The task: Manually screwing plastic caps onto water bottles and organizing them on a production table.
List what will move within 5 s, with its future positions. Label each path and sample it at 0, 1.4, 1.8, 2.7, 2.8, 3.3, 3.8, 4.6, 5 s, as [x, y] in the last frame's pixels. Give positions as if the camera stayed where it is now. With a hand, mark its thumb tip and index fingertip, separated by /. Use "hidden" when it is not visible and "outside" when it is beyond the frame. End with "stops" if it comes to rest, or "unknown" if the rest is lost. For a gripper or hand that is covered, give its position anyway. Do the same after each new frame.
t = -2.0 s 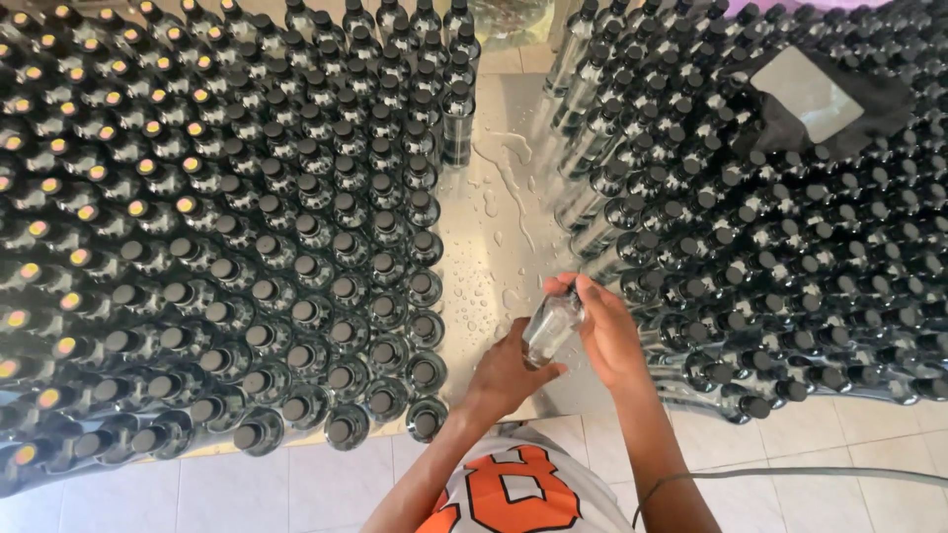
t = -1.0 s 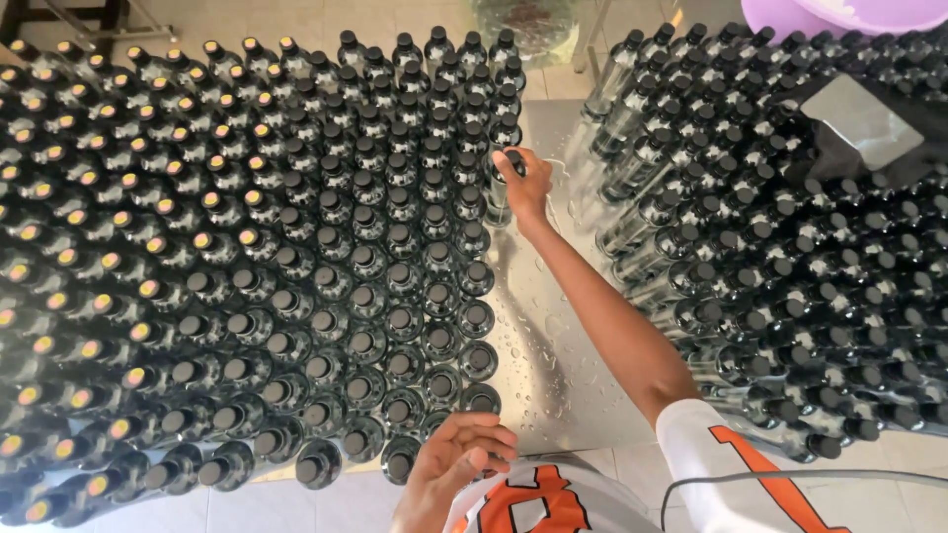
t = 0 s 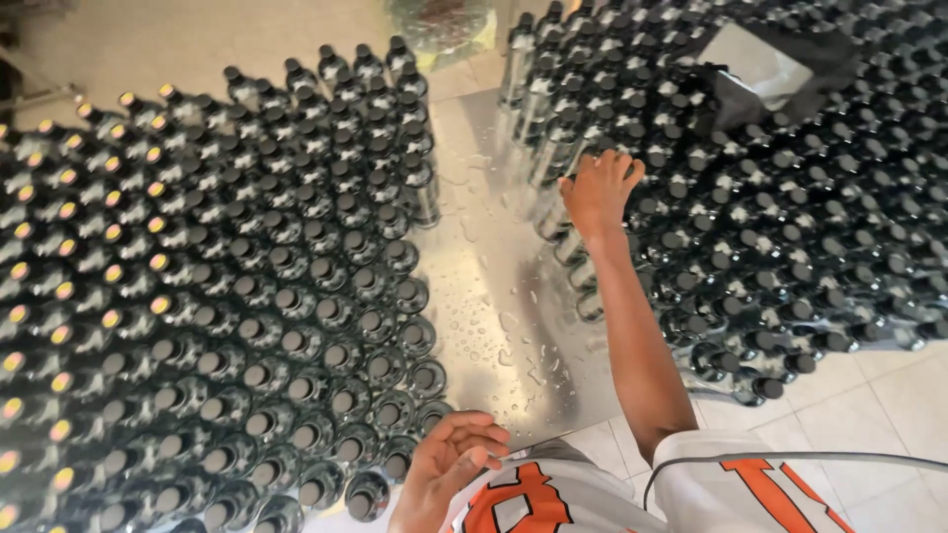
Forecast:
clear water bottle with black cap: [564, 209] [577, 383] [561, 387] [562, 383] [560, 382] [585, 398] [560, 380] [569, 378] [589, 397]
left hand: [482, 440]/[493, 419] [605, 398]/[593, 358] [586, 377]/[579, 371] [591, 383]/[571, 358] [592, 386]/[572, 361] [605, 410]/[601, 380] [592, 386]/[571, 372] [600, 388]/[576, 368] [612, 411]/[613, 381]
right hand: [561, 177]/[584, 179] [557, 323]/[544, 316] [552, 295]/[520, 306] [545, 324]/[531, 324] [545, 323]/[536, 317] [593, 308]/[552, 316] [571, 303]/[571, 312] [593, 302]/[563, 291] [612, 300]/[567, 305]

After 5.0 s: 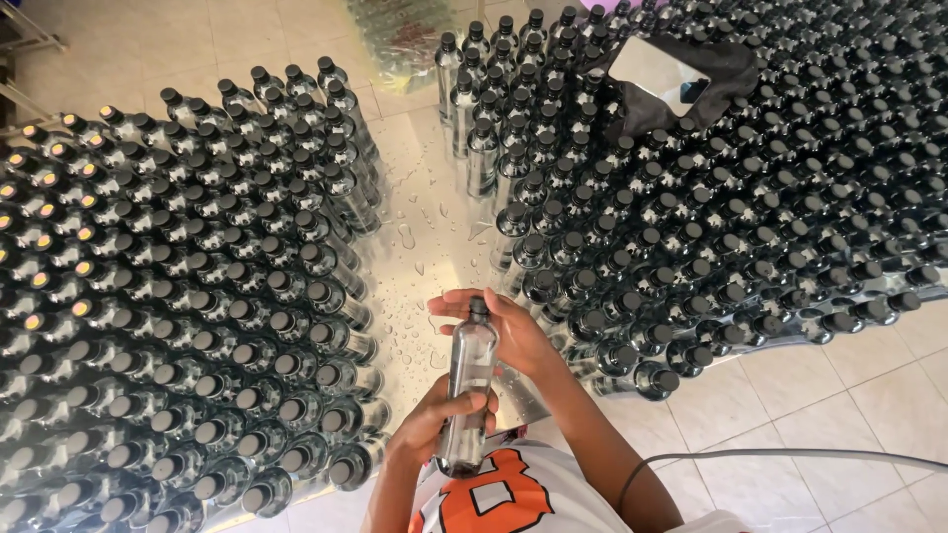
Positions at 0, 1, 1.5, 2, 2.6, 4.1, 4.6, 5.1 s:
clear water bottle with black cap: [468, 388] [457, 399] [465, 404] [453, 406] [460, 422] [449, 354] [382, 256] [353, 231]
left hand: [485, 400]/[501, 374] [480, 402]/[487, 394] [470, 409]/[498, 391] [452, 402]/[486, 393] [448, 425]/[499, 416] [453, 377]/[439, 322] [396, 436]/[399, 412] [352, 435]/[364, 418]
right hand: [486, 293]/[447, 299] [466, 310]/[455, 317] [482, 302]/[435, 310] [468, 308]/[457, 323] [485, 316]/[458, 337] [498, 304]/[487, 301] [357, 242]/[368, 226] [326, 215]/[340, 193]

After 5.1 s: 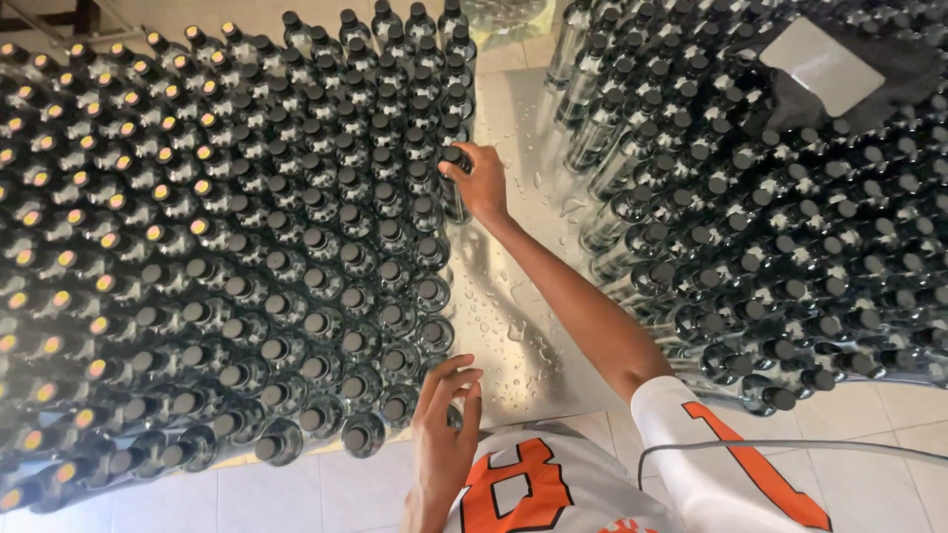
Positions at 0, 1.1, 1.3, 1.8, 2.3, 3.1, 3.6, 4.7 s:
clear water bottle with black cap: [595, 132] [584, 133] [573, 166] [570, 329] [570, 342] [556, 359] [557, 358] [550, 354]
left hand: [473, 387]/[484, 373] [489, 375]/[498, 365] [496, 375]/[505, 364] [581, 361]/[527, 290] [602, 342]/[589, 339] [586, 350]/[578, 350] [583, 352]/[576, 348] [581, 362]/[569, 353]
right hand: [439, 163]/[453, 141] [582, 118]/[600, 100] [568, 136]/[577, 126] [573, 328]/[562, 309] [569, 274]/[552, 273] [553, 278]/[532, 285] [562, 273]/[537, 281] [542, 294]/[532, 292]

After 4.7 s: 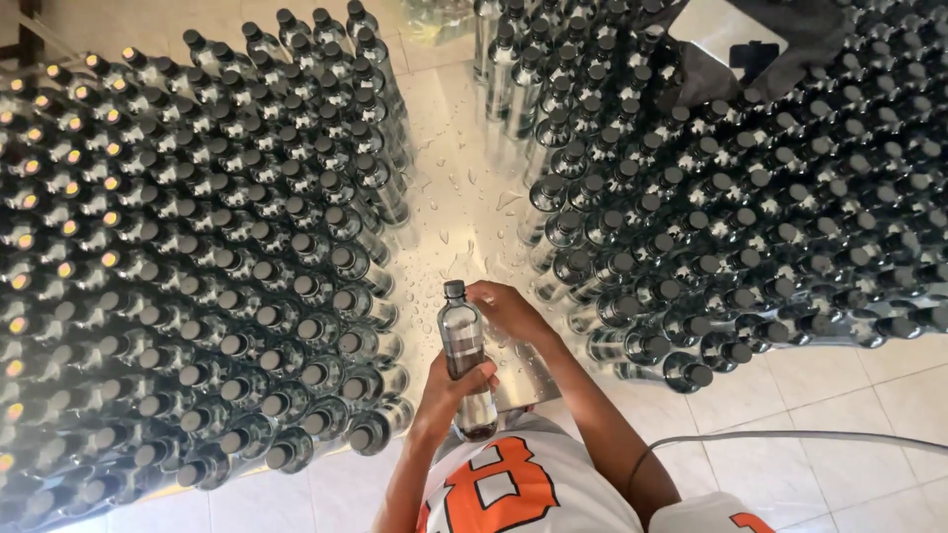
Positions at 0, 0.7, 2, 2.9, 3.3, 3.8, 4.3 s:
clear water bottle with black cap: [467, 360] [468, 366] [474, 376] [473, 369] [469, 372] [466, 369] [480, 377]
left hand: [493, 366]/[486, 357] [480, 352]/[491, 352] [481, 377]/[503, 360] [496, 366]/[502, 362] [473, 364]/[504, 362] [497, 366]/[489, 371] [507, 377]/[503, 384]
right hand: [471, 297]/[463, 295] [462, 287]/[442, 293] [474, 286]/[434, 291] [492, 264]/[448, 273] [487, 279]/[464, 291] [485, 281]/[473, 292] [509, 275]/[463, 283]

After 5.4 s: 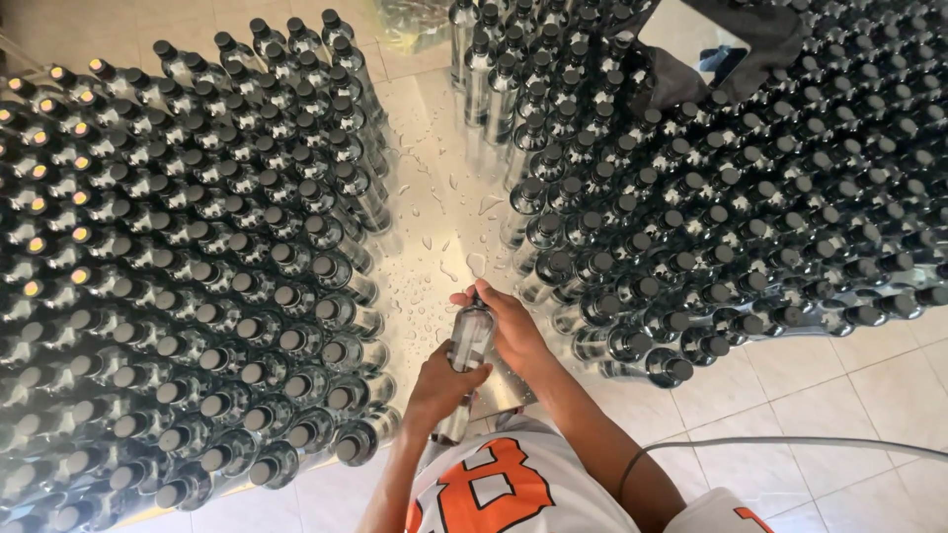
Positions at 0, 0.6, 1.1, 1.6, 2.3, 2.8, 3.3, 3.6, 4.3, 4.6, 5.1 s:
clear water bottle with black cap: [464, 369] [452, 327] [391, 247] [379, 228] stops
clear water bottle with black cap: [524, 209] [524, 209] [524, 209] [524, 209] [524, 209] [524, 212] [494, 237] [454, 298] [481, 347] stops
left hand: [499, 371]/[455, 349] [479, 352]/[441, 330] [447, 374]/[419, 336] [430, 389]/[419, 353] [447, 392]/[445, 362] [478, 389]/[477, 356] [479, 377]/[471, 341] [474, 352]/[423, 296] [510, 338]/[501, 333] [498, 340]/[499, 340] [501, 348]/[491, 339]
right hand: [479, 283]/[464, 293] [457, 294]/[447, 287] [376, 237]/[387, 214] [378, 246]/[392, 226] [384, 252]/[395, 221] [518, 178]/[546, 182] [473, 228]/[483, 213] [458, 302]/[464, 274] [466, 271]/[455, 273] [471, 279]/[449, 291] [474, 268]/[450, 273]

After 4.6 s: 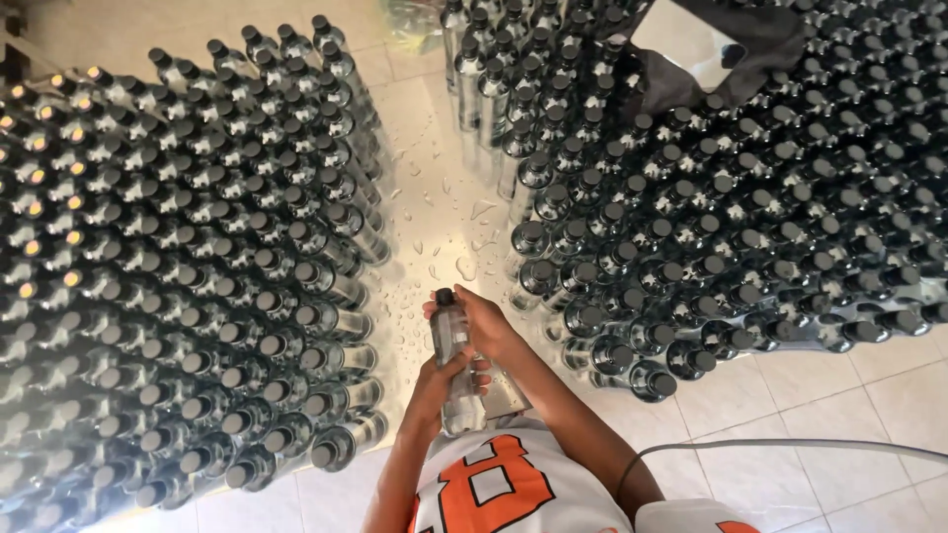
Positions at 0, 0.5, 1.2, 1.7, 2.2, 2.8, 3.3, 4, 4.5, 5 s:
clear water bottle with black cap: [456, 363] [454, 360] [435, 361] [445, 375] [449, 360] [452, 357] [459, 361] [455, 355] [463, 380] [469, 380]
left hand: [473, 350]/[477, 349] [475, 358]/[468, 348] [451, 369]/[456, 333] [446, 376]/[476, 353] [476, 361]/[461, 349] [481, 362]/[469, 350] [486, 368]/[479, 352] [475, 367]/[459, 356] [466, 378]/[500, 370] [494, 390]/[487, 378]
right hand: [454, 285]/[433, 297] [452, 276]/[430, 280] [434, 329]/[423, 326] [443, 284]/[398, 288] [444, 280]/[436, 282] [464, 266]/[430, 278] [486, 272]/[446, 274] [471, 284]/[457, 287] [496, 279]/[453, 285] [498, 299]/[479, 304]

